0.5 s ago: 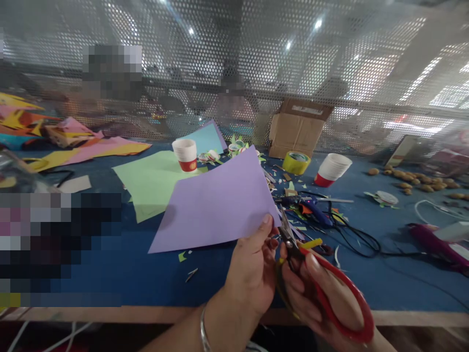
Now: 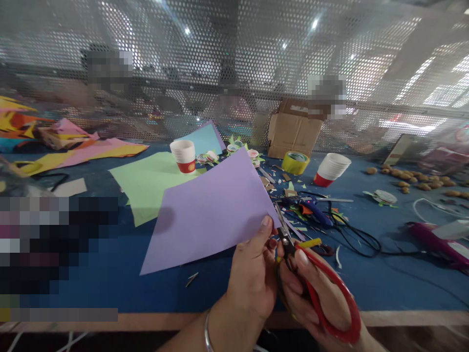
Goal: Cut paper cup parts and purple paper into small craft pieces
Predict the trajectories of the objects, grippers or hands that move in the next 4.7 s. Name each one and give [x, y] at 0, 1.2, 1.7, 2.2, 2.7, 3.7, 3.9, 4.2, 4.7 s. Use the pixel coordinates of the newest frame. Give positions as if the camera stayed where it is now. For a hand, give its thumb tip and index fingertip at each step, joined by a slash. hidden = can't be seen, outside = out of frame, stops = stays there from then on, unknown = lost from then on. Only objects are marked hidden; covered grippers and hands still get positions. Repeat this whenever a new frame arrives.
purple paper sheet: [213, 209] [215, 210] [212, 213] [210, 222] [204, 235] [201, 235] [202, 232] [201, 238] [211, 225]
red and yellow handled scissors: [292, 248] [313, 271] [307, 260] [304, 249] [302, 246] [301, 247] [301, 246] [302, 249] [312, 252]
left hand: [270, 217]/[274, 222] [272, 217]/[267, 220] [269, 217]/[269, 223] [274, 225]/[272, 226] [274, 226]/[272, 223] [270, 228]/[269, 226] [273, 229]/[273, 227] [279, 233]/[278, 230] unknown
right hand: [292, 252]/[294, 289] [303, 292]/[308, 271] [316, 273]/[310, 249] [310, 260]/[305, 239] [310, 257]/[302, 242] [311, 256]/[304, 252] [313, 257]/[304, 252] [314, 259]/[304, 253] [328, 259]/[318, 254]

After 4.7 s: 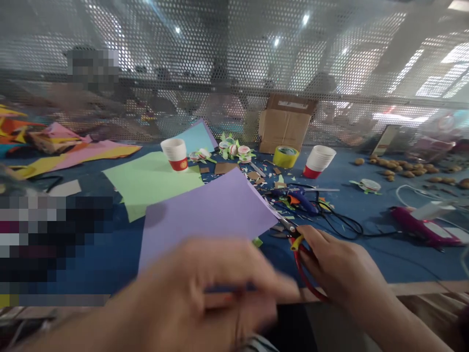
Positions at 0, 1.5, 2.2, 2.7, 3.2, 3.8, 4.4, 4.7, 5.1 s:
red and yellow handled scissors: [295, 237] [284, 236] [280, 229] [278, 229] [276, 223] [277, 223] [298, 247] [293, 249] [291, 255]
right hand: [308, 241]/[300, 238] [295, 242]/[288, 235] [288, 236]/[286, 231] [285, 235]/[284, 232] [284, 230]/[282, 229] [284, 229]/[284, 227] [285, 264]/[297, 268] [286, 255]/[290, 271] [287, 257]/[285, 275]

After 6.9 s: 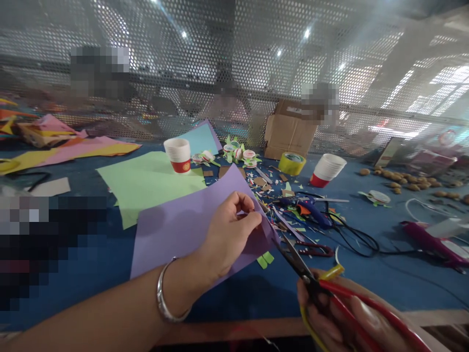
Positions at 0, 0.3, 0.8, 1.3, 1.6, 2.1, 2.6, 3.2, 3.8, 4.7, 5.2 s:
red and yellow handled scissors: [313, 284] [312, 281] [308, 266] [296, 252] [295, 251] [295, 245] [292, 244] [293, 243] [293, 241] [291, 243] [295, 243]
left hand: [261, 215]/[251, 211] [260, 212]/[250, 209] [268, 219]/[255, 215] [268, 220]/[251, 217] [268, 219]/[251, 216] [268, 214]/[251, 213] [264, 215]/[255, 208] [264, 208]/[254, 208] [262, 206]/[255, 203] [261, 205]/[248, 203] [260, 204]/[248, 200]
right hand: [349, 299]/[298, 299] [345, 291]/[299, 297] [326, 267]/[295, 282] [295, 251]/[281, 263] [292, 253]/[284, 269] [289, 247]/[286, 263] [280, 249]/[286, 276] [280, 248]/[289, 277] [279, 242]/[284, 270] [290, 235]/[299, 272] [292, 243]/[289, 270]

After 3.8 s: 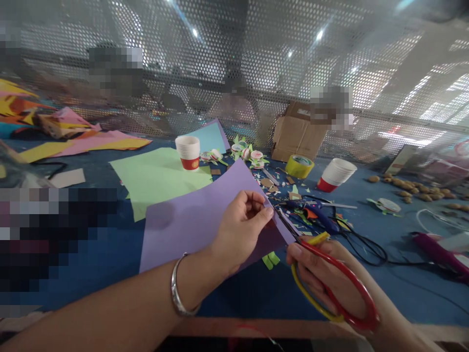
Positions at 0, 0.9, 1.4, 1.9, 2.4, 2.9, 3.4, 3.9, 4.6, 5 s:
red and yellow handled scissors: [302, 243] [301, 245] [304, 245] [318, 244] [317, 233] [317, 231] [313, 229] [297, 220] [286, 219] [286, 220]
left hand: [272, 207]/[264, 204] [271, 206]/[257, 203] [269, 205]/[257, 200] [271, 205]/[263, 204] [265, 198]/[262, 205] [268, 197]/[263, 206] [267, 201]/[265, 210] stops
right hand: [288, 243]/[291, 271] [300, 238]/[307, 275] [301, 246]/[297, 272] [306, 265]/[311, 245] [325, 247]/[316, 228] [332, 244]/[317, 228] [327, 241]/[317, 225] [310, 226]/[301, 215] [298, 225]/[291, 217] [299, 227]/[294, 224]

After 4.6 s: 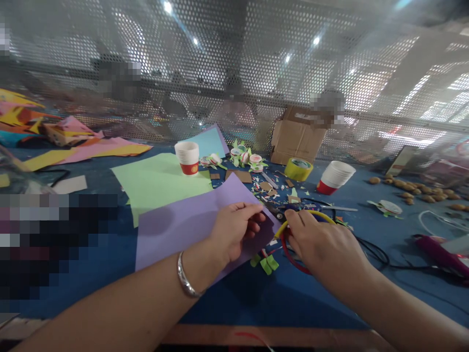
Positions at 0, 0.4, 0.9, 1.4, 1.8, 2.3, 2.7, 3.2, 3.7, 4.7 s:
purple paper sheet: [204, 226] [204, 226] [204, 226] [202, 227] [200, 226] [199, 227] [193, 235] [202, 223] [190, 225] [200, 203]
red and yellow handled scissors: [284, 223] [285, 224] [288, 227] [306, 241] [305, 252] [299, 248] [297, 255] [289, 244] [279, 239] [280, 238]
left hand: [263, 206]/[261, 214] [265, 207]/[262, 217] [261, 201]/[259, 212] [259, 205]/[256, 211] [257, 210]/[254, 212] [250, 209]/[250, 217] [249, 213]/[247, 219] [250, 212]/[249, 219] [245, 211]/[245, 216] [273, 185]/[270, 194]
right hand: [297, 229]/[290, 221] [298, 231]/[293, 228] [301, 234]/[298, 233] [296, 257]/[303, 255] [307, 267]/[293, 269] [308, 251]/[295, 267] [309, 259]/[293, 275] [292, 255]/[311, 290] [270, 255]/[283, 272] [268, 257]/[271, 255]

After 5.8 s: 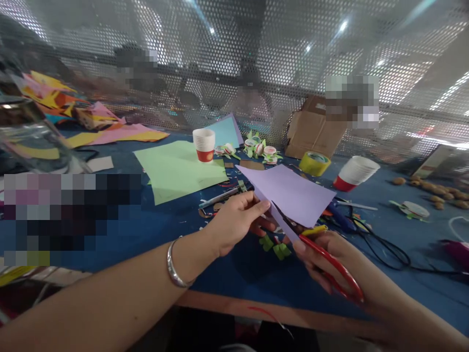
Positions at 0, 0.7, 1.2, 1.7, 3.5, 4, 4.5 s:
left hand: [271, 203]/[271, 208] [276, 208]/[275, 218] [277, 211]/[275, 220] [276, 210]/[274, 220] [272, 201]/[268, 211] [273, 205]/[270, 214] [272, 200]/[265, 208]
right hand: [287, 248]/[318, 276] [286, 247]/[315, 270] [284, 254]/[309, 272] [281, 251]/[297, 258] [280, 238]/[281, 236] [283, 233]/[286, 240] [282, 231]/[280, 235]

